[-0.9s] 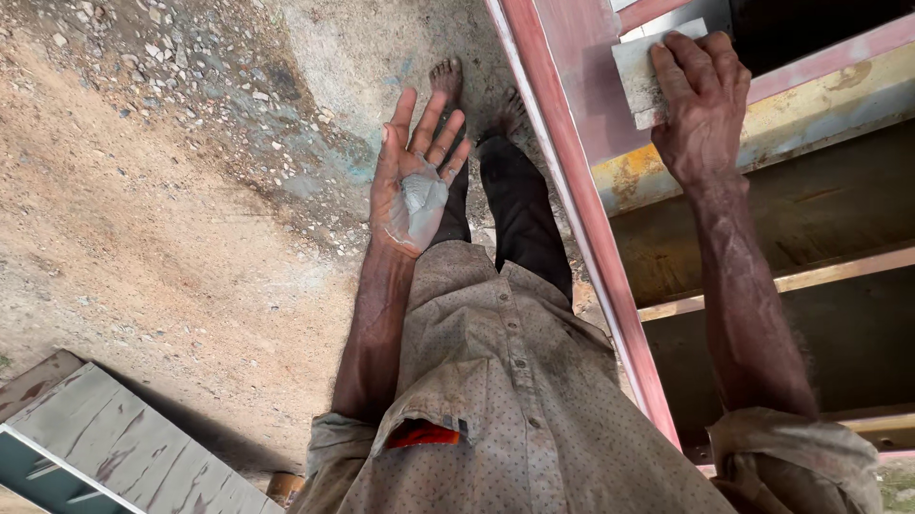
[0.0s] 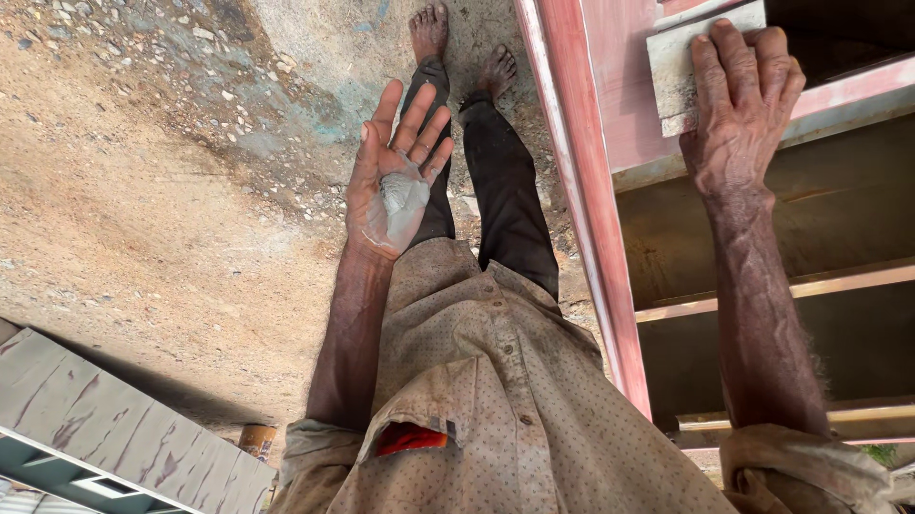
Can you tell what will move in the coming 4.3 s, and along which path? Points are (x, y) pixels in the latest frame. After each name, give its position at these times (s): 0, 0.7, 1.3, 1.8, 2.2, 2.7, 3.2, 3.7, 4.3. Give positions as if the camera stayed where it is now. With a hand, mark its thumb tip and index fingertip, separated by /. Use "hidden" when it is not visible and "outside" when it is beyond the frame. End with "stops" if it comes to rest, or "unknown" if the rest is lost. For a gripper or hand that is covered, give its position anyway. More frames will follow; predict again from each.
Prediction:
flat metal putty scraper: (709, 69) (708, 70) (711, 73) (749, 53) (748, 83) (747, 66) (757, 59) (762, 78) (761, 40)
left hand: (363, 131)/(397, 84) (371, 135)/(406, 86) (363, 134)/(402, 84) (370, 137)/(411, 90) (375, 138)/(416, 91) (375, 141)/(416, 94) (384, 142)/(425, 96) (382, 143)/(424, 98) (373, 146)/(414, 99)
right hand: (702, 82)/(699, 45) (701, 72)/(703, 39) (721, 94)/(717, 55) (743, 78)/(755, 30) (745, 101)/(747, 59) (742, 93)/(750, 50) (754, 97)/(760, 42) (763, 87)/(767, 46) (768, 69)/(769, 18)

